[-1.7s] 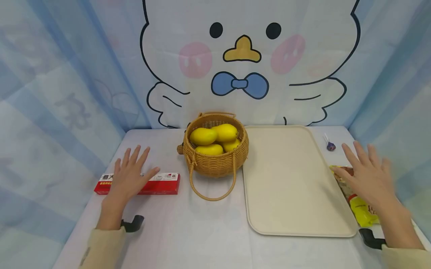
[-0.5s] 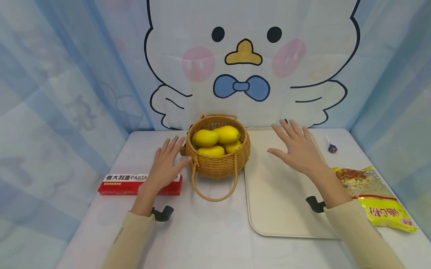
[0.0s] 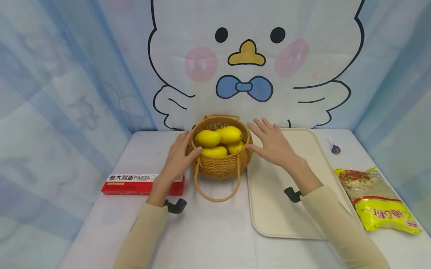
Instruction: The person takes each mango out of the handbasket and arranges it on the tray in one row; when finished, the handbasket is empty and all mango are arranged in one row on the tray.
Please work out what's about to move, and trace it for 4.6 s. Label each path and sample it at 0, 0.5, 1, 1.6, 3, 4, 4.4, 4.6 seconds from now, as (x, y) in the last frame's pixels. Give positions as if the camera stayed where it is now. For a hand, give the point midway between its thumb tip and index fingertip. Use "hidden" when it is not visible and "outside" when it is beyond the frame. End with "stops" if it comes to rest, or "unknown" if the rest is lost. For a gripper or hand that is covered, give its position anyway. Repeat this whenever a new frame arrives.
yellow mango: (207, 138) (207, 138) (207, 138) (205, 138) (216, 130) (253, 117) (261, 128) (263, 134)
right hand: (248, 135) (229, 132) (210, 136) (204, 138) (218, 130) (256, 120) (264, 128) (265, 133)

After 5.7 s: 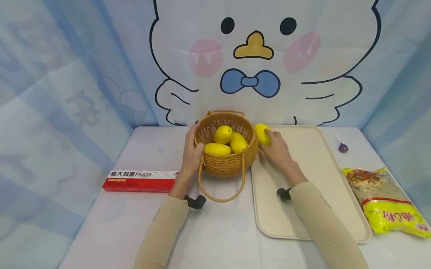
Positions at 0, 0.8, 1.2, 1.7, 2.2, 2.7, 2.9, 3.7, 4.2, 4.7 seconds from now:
yellow mango: (223, 134) (223, 134) (223, 134) (223, 134) (223, 136) (222, 137) (222, 138) (221, 133) (221, 126) (230, 119)
right hand: (264, 136) (262, 126) (241, 122) (225, 127) (223, 134) (221, 134) (221, 135) (221, 129) (223, 122) (235, 118)

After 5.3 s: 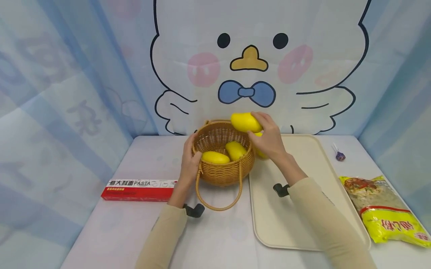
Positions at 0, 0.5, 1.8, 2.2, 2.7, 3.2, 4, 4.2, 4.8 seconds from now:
yellow mango: (246, 123) (262, 123) (279, 141) stops
right hand: (251, 123) (266, 124) (283, 140) (283, 143) (284, 138) (275, 130) (235, 129) (225, 134) (213, 143)

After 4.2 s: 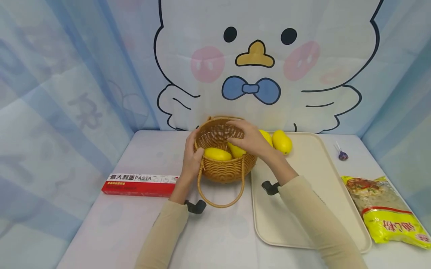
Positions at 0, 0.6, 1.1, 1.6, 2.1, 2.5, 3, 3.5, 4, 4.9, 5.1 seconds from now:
yellow mango: (218, 155) (218, 155) (217, 155) (215, 154) (215, 154) (215, 154) (214, 154) (214, 148) (216, 141) (236, 124) (240, 124)
right hand: (229, 131) (216, 140) (216, 149) (217, 151) (218, 152) (218, 152) (217, 152) (217, 146) (221, 140) (239, 125) (244, 124)

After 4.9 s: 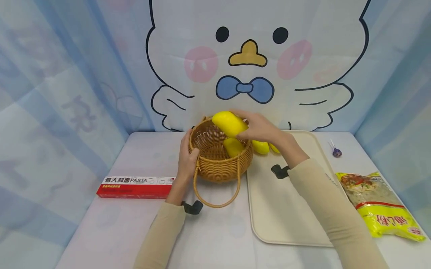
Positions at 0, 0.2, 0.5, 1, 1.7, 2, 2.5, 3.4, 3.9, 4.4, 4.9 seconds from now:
yellow mango: (230, 124) (234, 123) (243, 123) (264, 122) (287, 129) (295, 131) (296, 140) stops
right hand: (234, 124) (238, 124) (247, 123) (269, 122) (291, 128) (299, 131) (300, 139) (298, 135) (289, 127) (270, 122) (247, 124)

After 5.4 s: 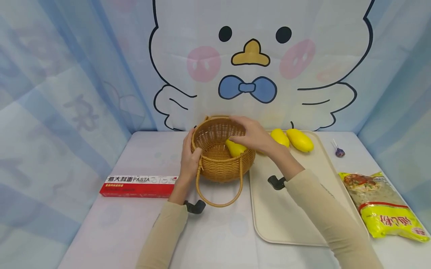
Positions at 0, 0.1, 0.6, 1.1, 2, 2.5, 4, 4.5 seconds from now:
yellow mango: (236, 148) (236, 148) (236, 148) (235, 150) (228, 148) (226, 150) (219, 137) (232, 124)
right hand: (230, 128) (227, 128) (220, 132) (223, 136) (224, 142) (225, 143) (217, 133) (230, 119)

